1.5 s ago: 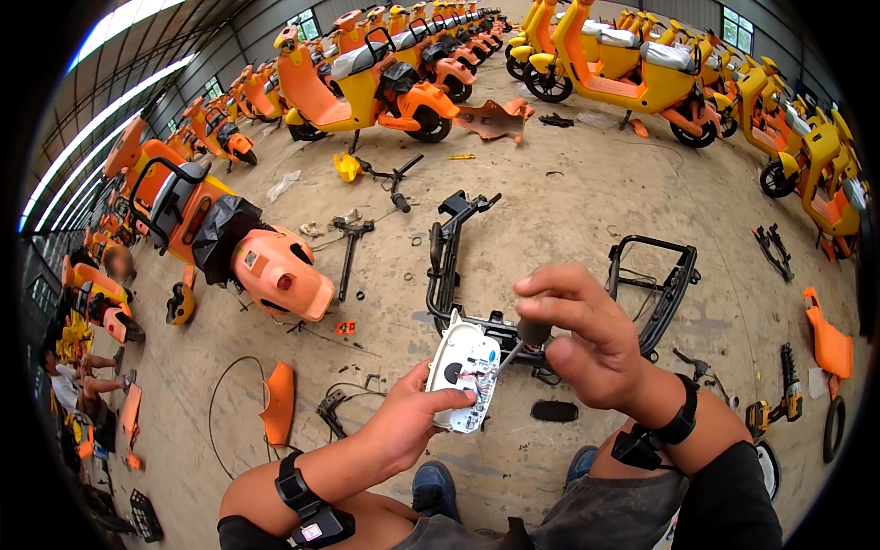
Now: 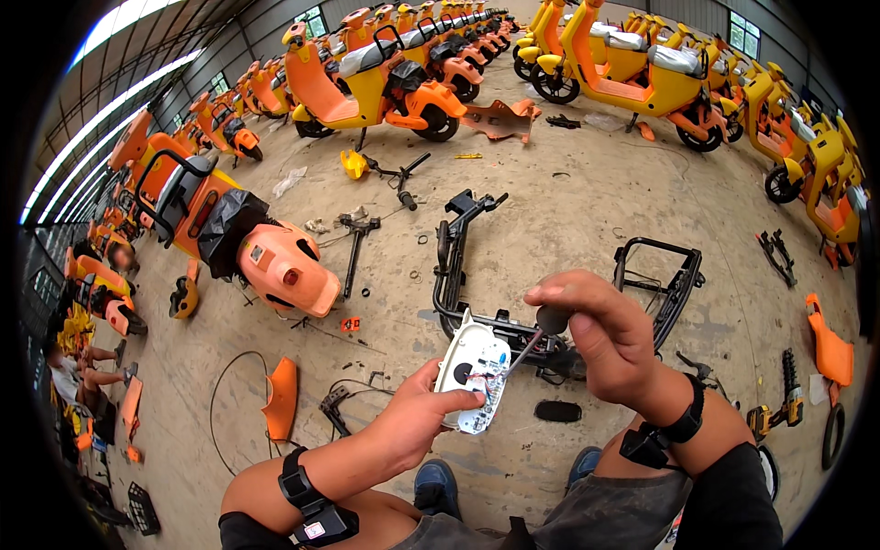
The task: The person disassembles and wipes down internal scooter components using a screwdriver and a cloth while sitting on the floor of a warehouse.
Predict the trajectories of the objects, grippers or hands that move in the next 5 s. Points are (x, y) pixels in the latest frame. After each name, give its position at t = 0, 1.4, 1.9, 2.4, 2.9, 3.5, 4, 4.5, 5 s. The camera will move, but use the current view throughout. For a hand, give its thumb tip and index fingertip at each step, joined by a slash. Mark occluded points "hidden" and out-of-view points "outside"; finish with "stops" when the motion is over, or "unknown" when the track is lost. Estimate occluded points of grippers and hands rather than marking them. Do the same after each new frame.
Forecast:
right hand: (551, 343)/(545, 294) (555, 336)/(546, 294) (563, 323)/(553, 281) (558, 328)/(546, 290) (559, 334)/(543, 301) (557, 332)/(541, 294) (557, 329)/(542, 289) (553, 334)/(547, 287) (572, 320)/(559, 279)

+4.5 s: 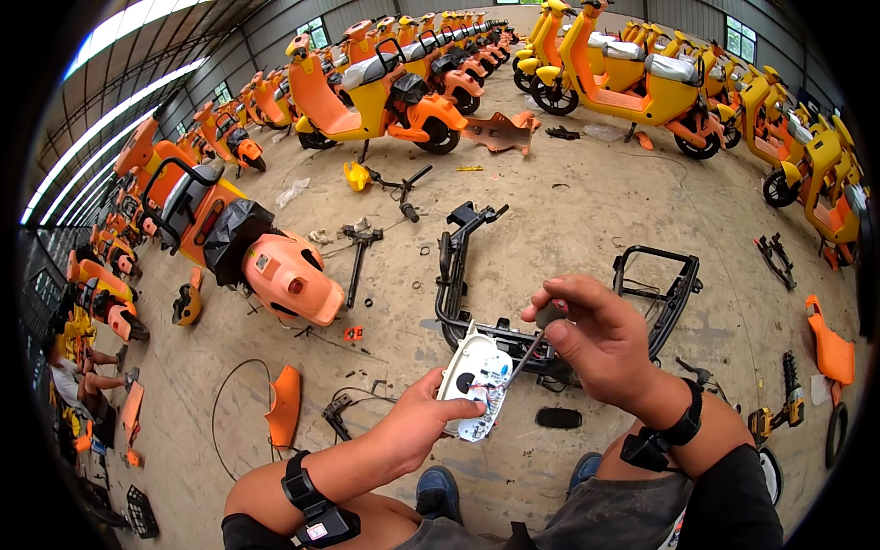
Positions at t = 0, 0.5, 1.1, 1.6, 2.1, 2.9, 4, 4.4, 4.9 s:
white plastic housing with circuit board: (478, 385) (479, 385) (497, 420) (514, 429) (510, 433) (503, 439) (510, 422) (503, 376) (491, 367)
black-handled screwdriver: (540, 333) (546, 333) (546, 340) (539, 354) hidden hidden hidden hidden hidden
left hand: (484, 408)/(475, 380) (485, 407)/(476, 383) (503, 435)/(499, 379) (515, 439)/(523, 427) unknown
right hand: (549, 335)/(542, 291) (567, 321)/(554, 283) (568, 326)/(558, 293) (563, 345)/(552, 311) unknown

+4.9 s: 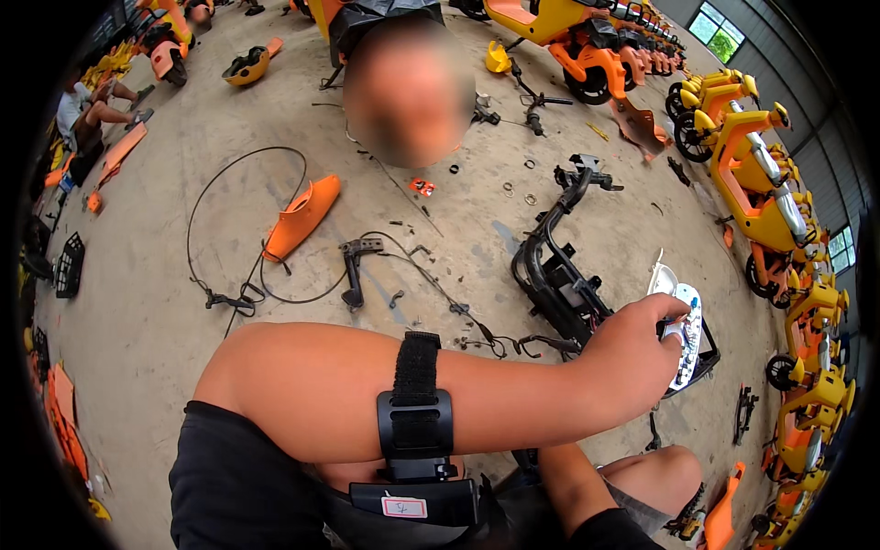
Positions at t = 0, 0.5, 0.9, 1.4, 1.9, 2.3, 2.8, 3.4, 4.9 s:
white plastic housing with circuit board: (677, 330) (669, 329) (664, 336) (655, 336) (635, 327) (635, 334) (635, 340) (631, 346) (625, 348)
black-handled screwdriver: hidden hidden hidden (734, 320) (759, 365) (737, 363) (715, 365) stops
left hand: (672, 338)/(672, 313) (667, 336)/(666, 315) (659, 348)/(643, 283) (660, 364)/(643, 318) (634, 377)/(628, 296) (631, 386)/(630, 299) (626, 391)/(630, 312) (621, 392)/(628, 318) (605, 381)/(625, 325)
right hand: (585, 329)/(591, 312) (584, 325)/(589, 305) (603, 316)/(609, 289) (739, 306)/(760, 275) (757, 372)/(787, 344) (728, 364)/(760, 341) (700, 366)/(735, 340) (703, 372)/(732, 326) (719, 376)/(740, 348)

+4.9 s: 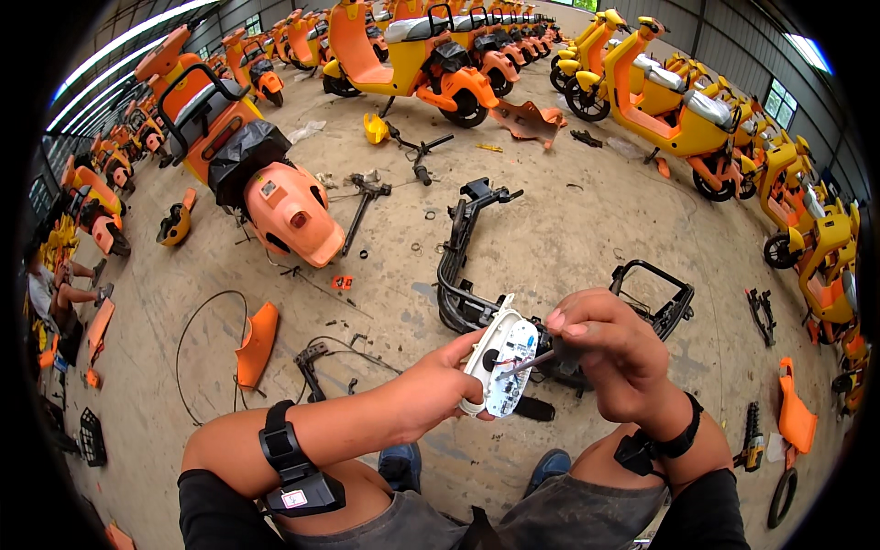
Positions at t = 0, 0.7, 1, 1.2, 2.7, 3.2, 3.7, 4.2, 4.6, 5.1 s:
black-handled screwdriver: (550, 356) (553, 359) (557, 374) (549, 366) (552, 358) stops
right hand: (570, 366)/(563, 332) (574, 382)/(565, 343) (566, 413)/(562, 375) (572, 376)/(556, 351) (579, 350)/(560, 331) (565, 365)/(562, 330) (567, 367)/(563, 332) (570, 364)/(564, 323) (573, 361)/(560, 334) (571, 368)/(561, 331)

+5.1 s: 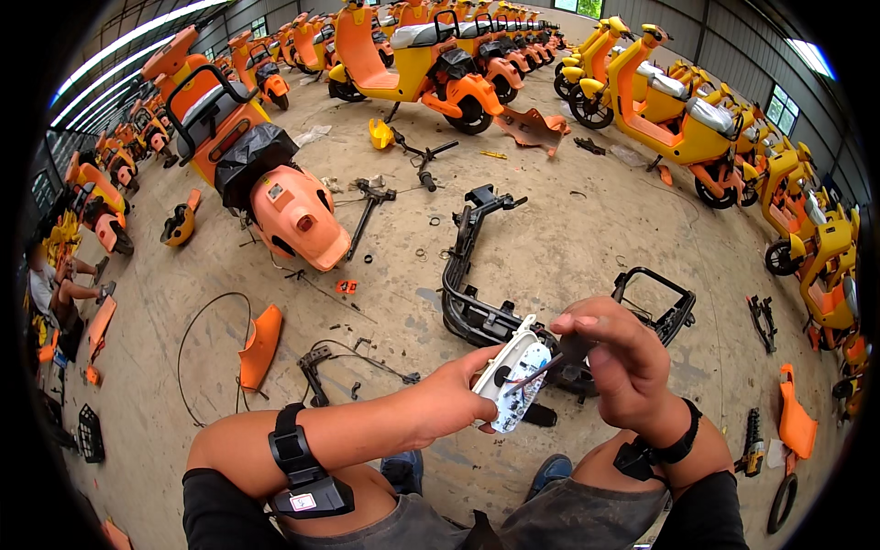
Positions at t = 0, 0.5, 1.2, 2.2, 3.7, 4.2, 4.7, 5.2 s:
right hand: (576, 371)/(567, 335) (568, 380)/(562, 332) (571, 383)/(563, 348) (574, 360)/(564, 324) (566, 368)/(557, 318) (567, 364)/(558, 314) (573, 356)/(565, 318) (585, 355)/(574, 321)

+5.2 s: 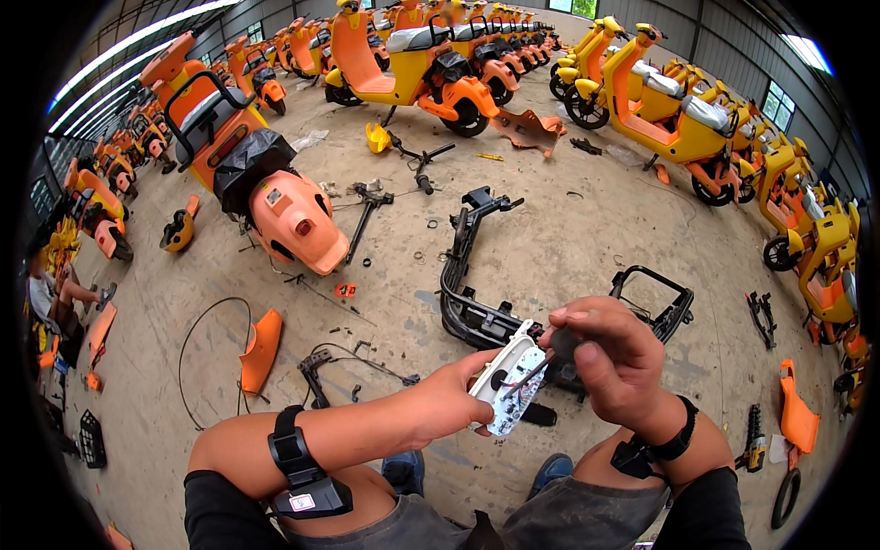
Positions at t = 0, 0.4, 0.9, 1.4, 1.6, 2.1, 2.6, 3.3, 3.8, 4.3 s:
white plastic housing with circuit board: (510, 384) (504, 388) (516, 395) (516, 395) (516, 395) (514, 394) (514, 393) (512, 404) (495, 347) (470, 323)
black-handled screwdriver: (553, 355) (565, 349) (581, 344) (580, 348) (580, 348) (578, 350) (594, 327) (582, 316) (577, 312) hidden
left hand: (500, 419)/(518, 361) (496, 419)/(506, 351) (521, 424)/(530, 404) (525, 416)/(530, 415) (524, 411)/(531, 412) (524, 408)/(529, 415) (519, 387)/(529, 403) (515, 372)/(526, 398) (500, 360)/(492, 319) (481, 343)/(471, 294)
right hand: (579, 351)/(568, 319) (597, 347)/(589, 313) (618, 342)/(612, 305) (618, 344)/(610, 308) (615, 344)/(608, 308) (614, 347)/(607, 312) (604, 323)/(581, 313) (521, 390)/(512, 372) (549, 311)/(554, 313) (528, 334)/(532, 329)

